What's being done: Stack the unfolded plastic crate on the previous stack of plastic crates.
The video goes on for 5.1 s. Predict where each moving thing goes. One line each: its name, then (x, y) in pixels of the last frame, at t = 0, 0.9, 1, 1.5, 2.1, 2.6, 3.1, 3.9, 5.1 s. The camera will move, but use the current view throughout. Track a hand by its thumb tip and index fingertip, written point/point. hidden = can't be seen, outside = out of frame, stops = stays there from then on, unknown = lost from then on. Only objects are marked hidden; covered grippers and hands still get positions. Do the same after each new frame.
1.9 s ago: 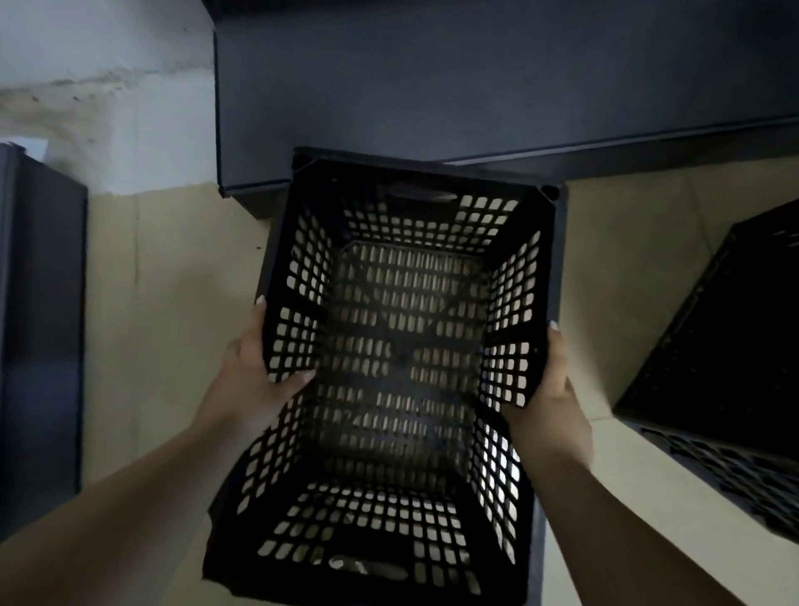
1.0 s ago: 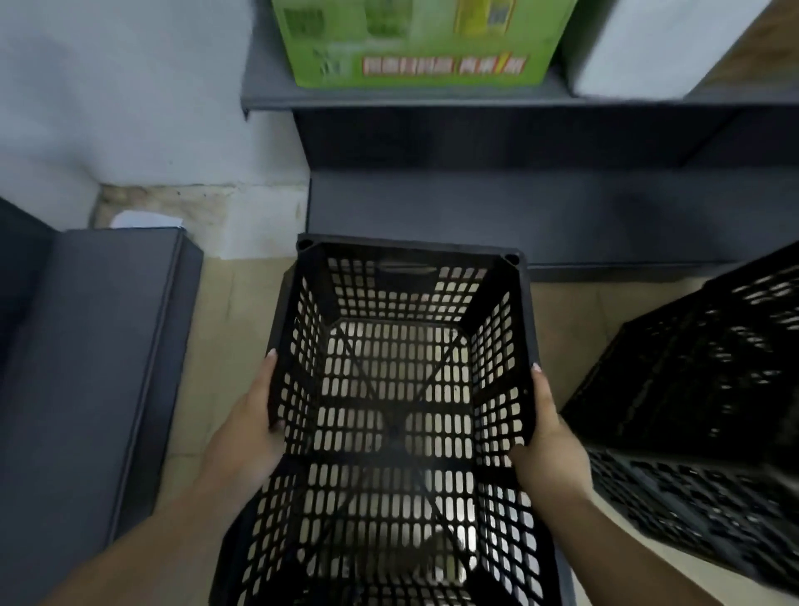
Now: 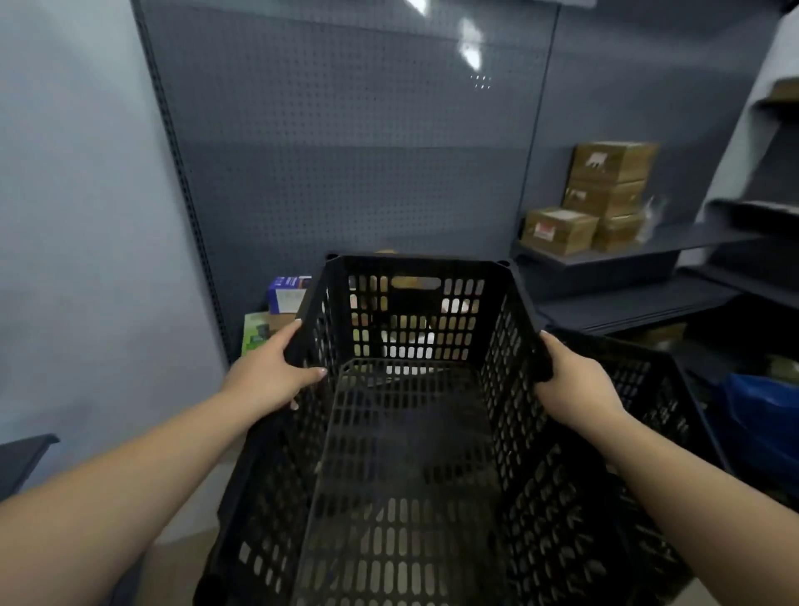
black plastic crate: (412, 437) (657, 330) (654, 336) (649, 326) (649, 329) (658, 328) (657, 342) (670, 335) (757, 315)
left hand: (327, 364)/(301, 314) (582, 272)/(566, 232) (587, 274)/(571, 238) (591, 266)/(573, 235) (592, 274)/(575, 243) (597, 291)/(575, 252) (579, 307)/(576, 257) (776, 318)/(712, 309) outside/(733, 289)
right hand: (536, 378)/(540, 325) (798, 299)/outside (798, 306)/outside (767, 288)/(761, 268) (754, 293)/(757, 271) (765, 322)/(775, 274) outside (775, 330)/(789, 302) outside/(752, 300)

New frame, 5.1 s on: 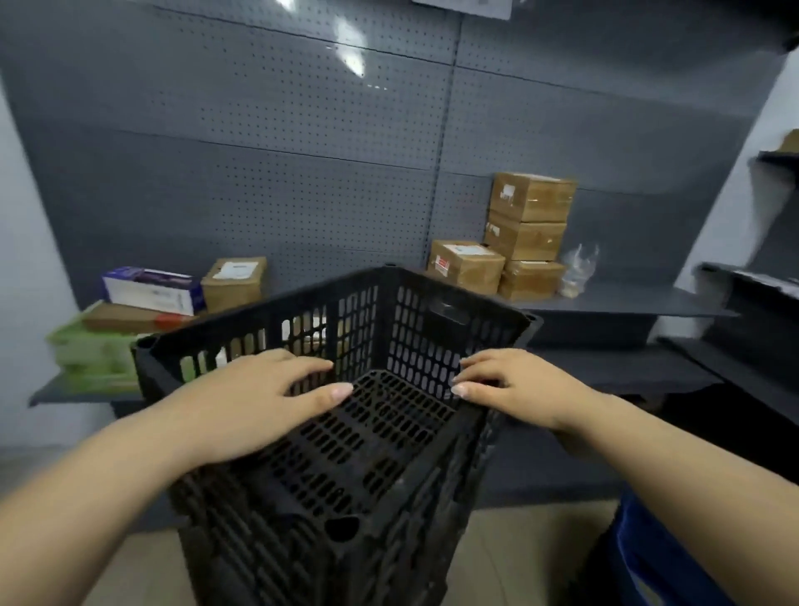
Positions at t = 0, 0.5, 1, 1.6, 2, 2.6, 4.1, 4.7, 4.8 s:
black plastic crate: (350, 406) (421, 413) (443, 409) (419, 403) (371, 400) (288, 384) (42, 362) outside outside
stack of black plastic crates: (325, 581) (325, 581) (325, 581) outside outside (340, 570) (120, 579) outside outside
left hand: (347, 384)/(345, 360) (470, 432)/(401, 393) (474, 465)/(408, 418) (392, 482)/(349, 453) (321, 485)/(264, 455) (282, 441)/(250, 416) outside outside outside
right hand: (453, 387)/(449, 385) (479, 424)/(446, 400) (498, 401)/(464, 360) (464, 407)/(453, 367) (412, 411)/(413, 370) (345, 364)/(347, 334) (34, 373)/(80, 348) outside outside

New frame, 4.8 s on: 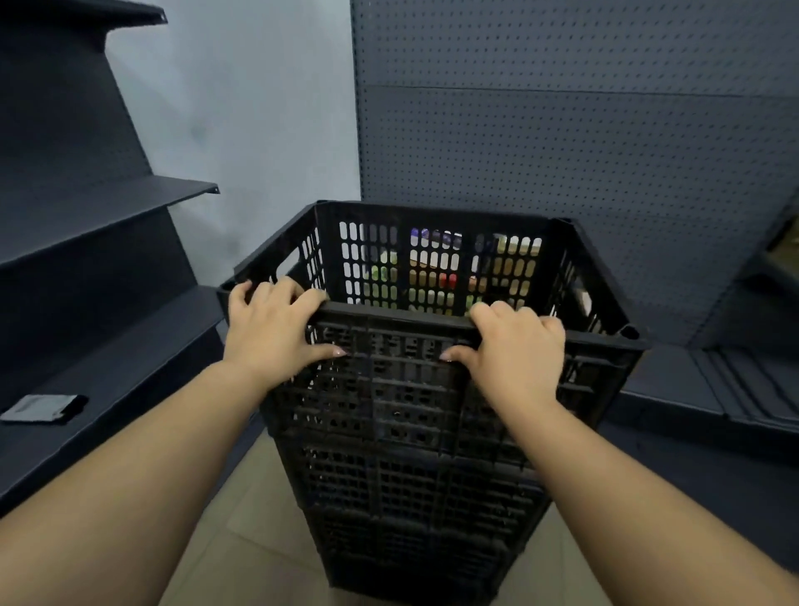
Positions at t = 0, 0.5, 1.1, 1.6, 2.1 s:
black plastic crate: (424, 325) (395, 313) (394, 301) (394, 307) (387, 315)
stack of black plastic crates: (409, 525) (360, 487) (360, 478) (367, 493) (342, 523)
left hand: (345, 350)/(324, 302) (308, 324)/(308, 286) (318, 313)/(313, 276) (318, 317)/(321, 262) (292, 335)/(309, 269)
right hand: (439, 347)/(474, 325) (415, 336)/(449, 315) (417, 322)/(453, 299) (413, 319)/(450, 293) (435, 313)/(446, 281)

